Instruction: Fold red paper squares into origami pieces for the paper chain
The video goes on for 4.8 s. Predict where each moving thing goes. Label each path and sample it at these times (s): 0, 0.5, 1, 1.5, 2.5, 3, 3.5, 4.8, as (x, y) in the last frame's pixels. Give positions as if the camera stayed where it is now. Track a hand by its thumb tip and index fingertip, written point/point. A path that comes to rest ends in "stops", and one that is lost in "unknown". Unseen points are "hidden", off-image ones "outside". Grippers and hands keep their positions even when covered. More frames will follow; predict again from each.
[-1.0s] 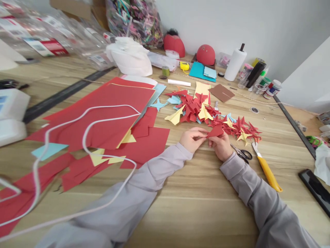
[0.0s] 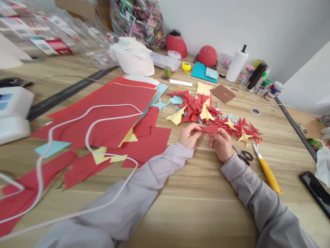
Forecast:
small folded red origami piece: (211, 129) (210, 131) (213, 127) (209, 107) hidden hidden hidden hidden
red paper square: (150, 145) (150, 145) (150, 145) (150, 145) (150, 145) (173, 148) (202, 151) (204, 148)
left hand: (202, 132)/(202, 132) (198, 132)/(200, 132) (193, 127)/(195, 120) (195, 130)/(200, 128) (162, 134)/(163, 126) unknown
right hand: (213, 133)/(214, 133) (210, 135)/(214, 136) (215, 134)/(216, 137) (207, 111)/(210, 106) (214, 146)/(212, 145) (214, 146)/(212, 144) (223, 141)/(217, 141) (216, 158)/(213, 156)

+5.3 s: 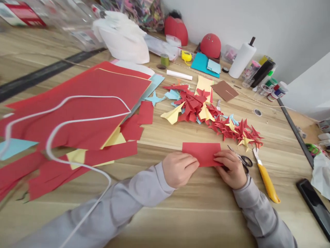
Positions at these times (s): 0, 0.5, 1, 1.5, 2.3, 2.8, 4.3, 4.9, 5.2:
red paper square: (202, 154) (202, 155) (207, 155) (208, 155) (210, 161) (210, 159) (208, 161) stops
right hand: (216, 165)/(212, 161) (219, 164)/(212, 158) (215, 168)/(211, 170) (216, 164)/(214, 162) (218, 163)/(216, 159) (221, 161)/(214, 153) (217, 163)/(211, 156) (216, 163)/(210, 153) (216, 162)/(211, 152)

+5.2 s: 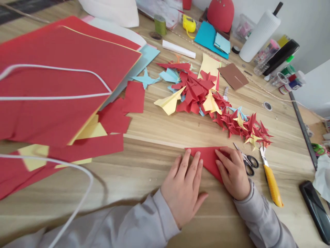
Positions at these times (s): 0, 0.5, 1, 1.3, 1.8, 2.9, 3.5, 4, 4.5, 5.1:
left hand: (209, 193)/(203, 161) (209, 193)/(203, 161) (209, 193)/(203, 161) (210, 193)/(204, 161) (210, 184)/(204, 158) (208, 188)/(202, 161) (208, 187)/(203, 160) (208, 181)/(204, 159) stops

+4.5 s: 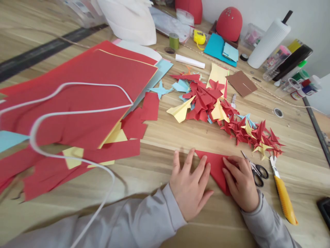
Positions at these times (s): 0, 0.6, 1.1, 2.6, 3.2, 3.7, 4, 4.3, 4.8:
left hand: (216, 190)/(212, 165) (214, 189)/(212, 166) (214, 189)/(211, 165) (215, 207)/(219, 176) (217, 199)/(213, 166) (210, 176)/(207, 151) (206, 169)/(206, 146) (204, 172)/(206, 150) (203, 184)/(207, 154)
right hand: (227, 170)/(222, 159) (226, 170)/(222, 159) (232, 170)/(222, 160) (232, 169)/(221, 156) (233, 168)/(221, 156) (228, 168)/(220, 160) (224, 168)/(219, 162) (222, 170)/(219, 162) (223, 172)/(218, 164)

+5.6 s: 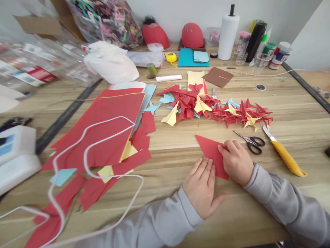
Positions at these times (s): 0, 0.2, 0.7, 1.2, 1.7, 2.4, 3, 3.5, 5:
red paper square: (213, 154) (212, 154) (213, 154) (206, 140) (208, 142) (211, 163) (212, 165) (212, 165) (215, 149)
left hand: (226, 195)/(216, 167) (214, 167)/(206, 151) (207, 154)/(203, 142) (203, 153)/(204, 141) (201, 144)/(201, 138) (194, 141)/(199, 138) (197, 146)/(200, 145) (198, 144)/(201, 136) (199, 142)/(202, 131)
right hand: (222, 153)/(219, 149) (222, 153)/(218, 150) (221, 152)/(217, 150) (204, 157)/(204, 150) (206, 154)/(205, 150) (200, 147)/(200, 136) (201, 141)/(199, 131) (203, 144)/(201, 135) (204, 168)/(205, 157)

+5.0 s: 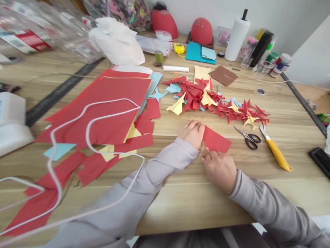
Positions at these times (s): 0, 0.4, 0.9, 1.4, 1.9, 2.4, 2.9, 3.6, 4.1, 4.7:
red paper square: (215, 142) (216, 145) (216, 143) (215, 139) (215, 138) (214, 135) (213, 135) (209, 131) (215, 152) (212, 141)
left hand: (201, 134)/(204, 124) (201, 133)/(203, 124) (206, 136)/(205, 126) (202, 132)/(205, 127) (202, 133)/(206, 127) (201, 133)/(205, 126) (201, 132)/(204, 124) (210, 156)/(210, 152) (210, 155)/(210, 152) (206, 143)/(206, 137)
right hand: (204, 158)/(205, 149) (207, 167)/(207, 159) (205, 162)/(207, 158) (204, 153)/(205, 145) (201, 150)/(206, 152) (206, 144)/(204, 136) (207, 143)/(205, 135) (210, 140)/(205, 131) (208, 127)/(204, 123) (219, 139)/(218, 132)

